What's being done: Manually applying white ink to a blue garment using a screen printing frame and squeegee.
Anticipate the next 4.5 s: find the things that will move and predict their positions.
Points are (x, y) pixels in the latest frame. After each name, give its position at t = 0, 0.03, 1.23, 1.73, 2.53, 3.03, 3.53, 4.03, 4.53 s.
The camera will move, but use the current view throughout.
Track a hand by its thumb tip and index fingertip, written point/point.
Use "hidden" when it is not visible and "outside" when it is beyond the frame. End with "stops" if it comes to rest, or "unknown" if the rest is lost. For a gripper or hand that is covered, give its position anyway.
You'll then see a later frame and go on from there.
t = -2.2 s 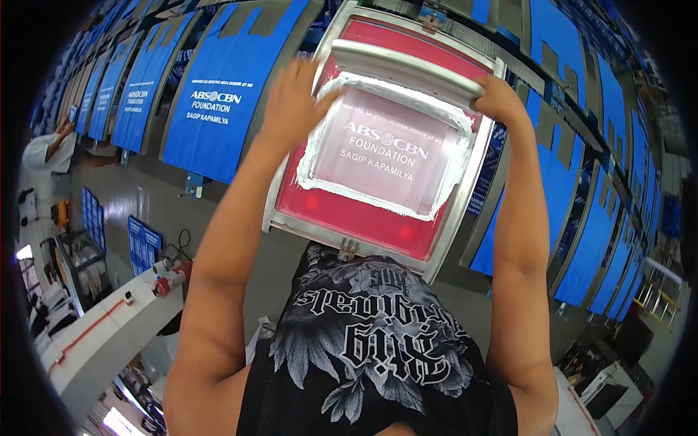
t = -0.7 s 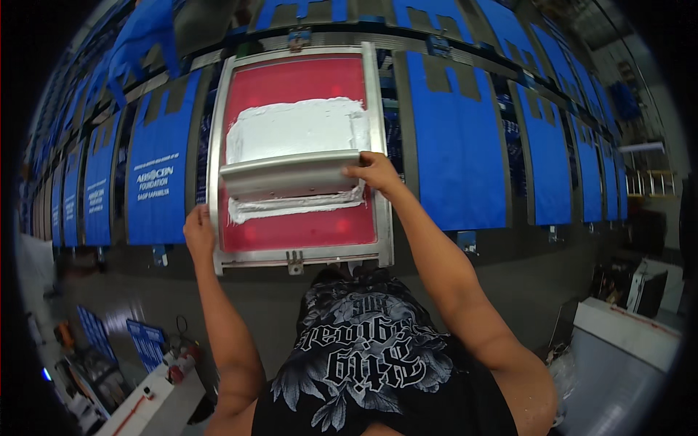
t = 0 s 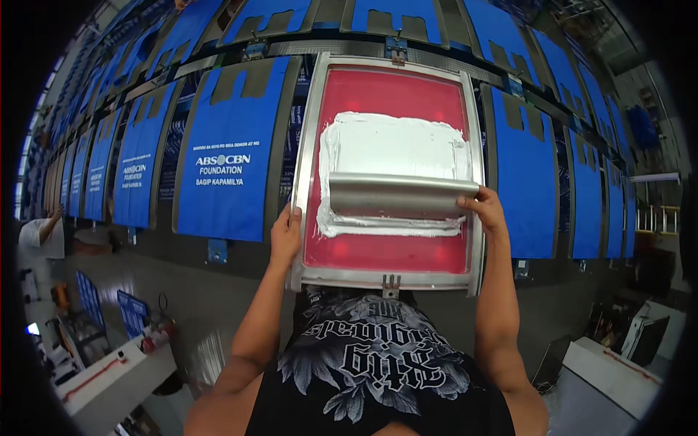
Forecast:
metal-handled squeegee: (401, 193) (401, 191) (400, 211) (398, 236) (398, 156) (398, 177) (395, 113) (391, 128) (386, 215)
left hand: (294, 209)/(292, 202) (297, 209)/(294, 203) (349, 207)/(348, 200) (339, 251)/(346, 232) (354, 160)/(350, 147) (348, 181)/(351, 168) (370, 230)/(357, 234) (400, 283)/(397, 301) (384, 276)/(376, 295)
right hand: (456, 202)/(457, 190) (459, 200)/(459, 188) (461, 218)/(450, 205) (459, 245)/(447, 229) (452, 165)/(443, 155) (452, 189)/(443, 177) (455, 122)/(446, 112) (443, 138)/(429, 125) (447, 223)/(445, 206)

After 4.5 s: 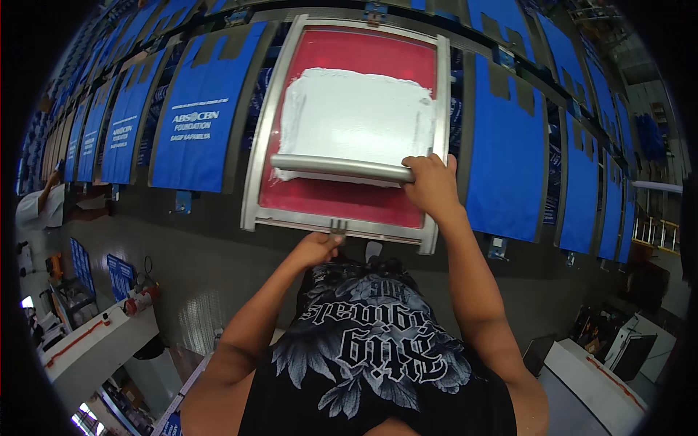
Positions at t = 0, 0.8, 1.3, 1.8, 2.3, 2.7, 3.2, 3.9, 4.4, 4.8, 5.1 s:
aluminum screen printing frame with red mesh: (356, 122) (443, 141) (498, 164) (493, 167) (502, 162) (502, 161) (502, 161) (502, 161) (502, 161) (502, 161) (476, 159)
metal-handled squeegee: (342, 169) (461, 170) (516, 182) (509, 177) (508, 197) (519, 154) (508, 224) (509, 167) (509, 195) (523, 123) (502, 114)
left hand: (342, 236)/(333, 255) (340, 175)/(332, 167) (447, 186)/(433, 176) (437, 176)/(421, 171) (463, 189)/(448, 168) (485, 148)/(488, 135) (470, 230)/(481, 213) (475, 164)/(477, 151) (469, 190)/(475, 179) (501, 110)/(495, 90) (486, 267)/(471, 275)
right hand: (410, 183)/(409, 164) (510, 189)/(508, 178) (553, 198)/(551, 188) (547, 193)/(543, 184) (546, 213)/(544, 200) (553, 173)/(547, 160) (539, 235)/(534, 220) (541, 186)/(535, 173) (541, 211)/(536, 196) (550, 142)/(543, 131) (544, 135)/(533, 124)

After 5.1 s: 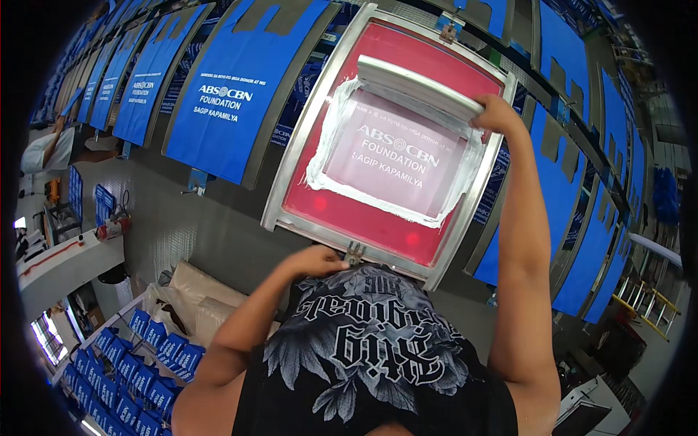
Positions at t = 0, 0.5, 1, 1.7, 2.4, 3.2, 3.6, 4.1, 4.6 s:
metal-handled squeegee: (419, 89) (384, 168) (378, 200) (393, 207) (399, 157) (381, 216) (427, 104) (417, 89) (381, 171)
left hand: (347, 264)/(335, 269) (365, 268)/(358, 282) (355, 254)/(349, 265) (355, 266)/(349, 249) (341, 151)/(352, 135) (325, 201)/(336, 189) (379, 92)/(374, 76) (352, 266)/(343, 273) (366, 268)/(359, 285)
right hand: (480, 123)/(471, 108) (447, 195)/(435, 171) (446, 233)/(444, 214) (449, 240)/(447, 224) (453, 196)/(450, 177) (437, 246)/(433, 226) (482, 137)/(475, 122) (474, 122)/(469, 104) (443, 199)/(432, 170)

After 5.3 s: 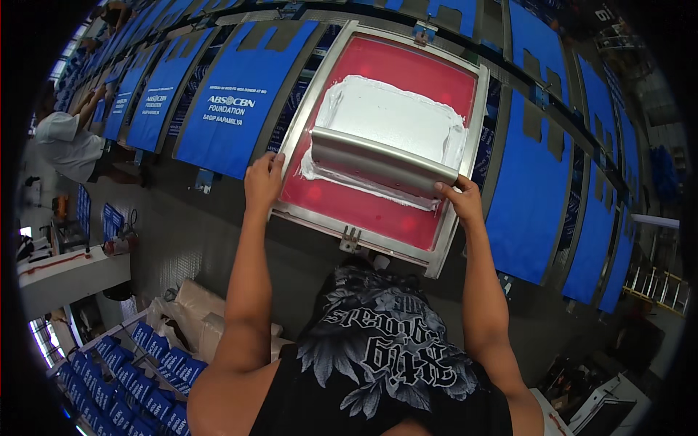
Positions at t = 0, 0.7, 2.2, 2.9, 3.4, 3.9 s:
aluminum screen printing frame with red mesh: (386, 142) (520, 209) (516, 209) (526, 208) (536, 209) (536, 209)
metal-handled squeegee: (383, 161) (530, 238) (518, 224) (518, 228) (523, 256) (525, 197)
left hand: (282, 156)/(276, 156) (460, 215)/(444, 200) (455, 211)/(445, 200) (448, 211)/(435, 200) (495, 251)/(505, 232) (491, 193)/(501, 181)
right hand: (437, 187)/(440, 180) (568, 268)/(569, 258) (555, 242)/(554, 232) (549, 248)/(550, 239) (549, 272)/(549, 259) (551, 217)/(549, 207)

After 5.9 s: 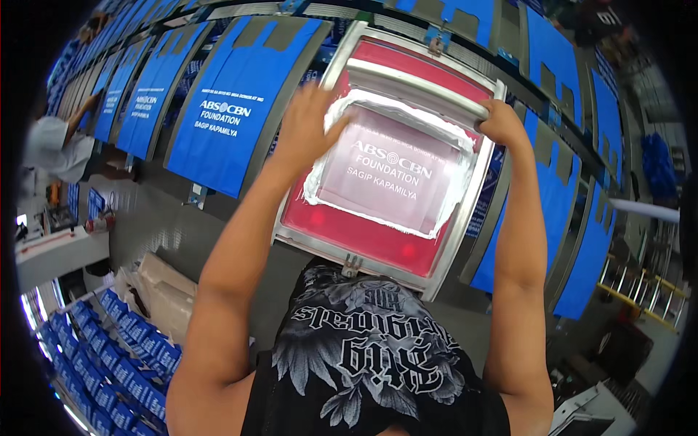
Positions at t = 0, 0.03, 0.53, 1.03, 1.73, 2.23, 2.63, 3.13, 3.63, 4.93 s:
metal-handled squeegee: (418, 90) (416, 89) (402, 86) (373, 178) (396, 146) (402, 137) (396, 157) (406, 130) (392, 164) (402, 99)
left hand: (350, 124)/(339, 104) (342, 148)/(332, 128) (357, 282)/(349, 296) (361, 281)/(354, 296) (358, 273)/(350, 286) (357, 248)/(346, 235) (341, 154)/(347, 139) (357, 119)/(358, 109) (338, 157)/(346, 144) (348, 278)/(345, 283)
right hand: (478, 127)/(470, 114) (480, 124)/(472, 110) (452, 108)/(443, 92) (435, 198)/(421, 175) (450, 174)/(442, 153) (430, 158)/(426, 143) (450, 184)/(444, 170) (461, 158)/(456, 142) (449, 195)/(444, 178) (460, 124)/(451, 109)

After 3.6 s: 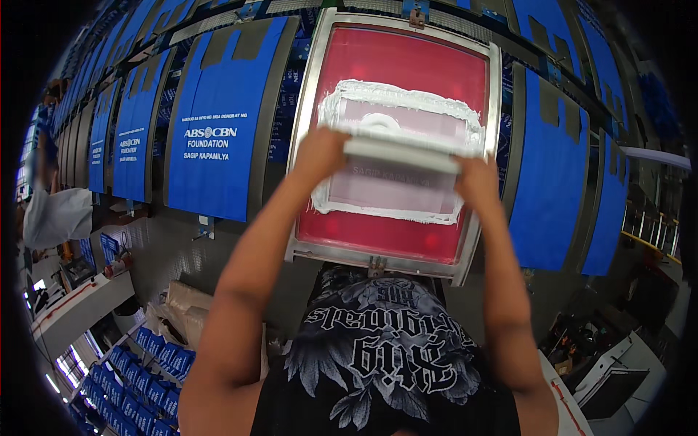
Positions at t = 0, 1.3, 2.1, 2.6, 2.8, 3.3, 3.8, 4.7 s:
aluminum screen printing frame with red mesh: (395, 146) (387, 152) (398, 143) (411, 153) (399, 150) (533, 206) (552, 206) (543, 204)
metal-handled squeegee: (399, 154) (396, 83) (372, 226) (393, 185) (387, 176) (539, 227) (548, 222) (541, 218)
left hand: (342, 156)/(348, 142) (374, 276)/(373, 280) (385, 269)/(380, 284) (306, 215)/(304, 215) (274, 181)/(268, 174) (459, 223)/(444, 206) (485, 230)/(471, 216) (480, 215)/(463, 204)
right hand: (463, 176)/(455, 159) (462, 100)/(449, 85) (434, 247)/(425, 228) (453, 206)/(457, 191) (447, 191)/(447, 180) (578, 251)/(578, 237) (581, 238)/(581, 228) (578, 232)/(578, 219)

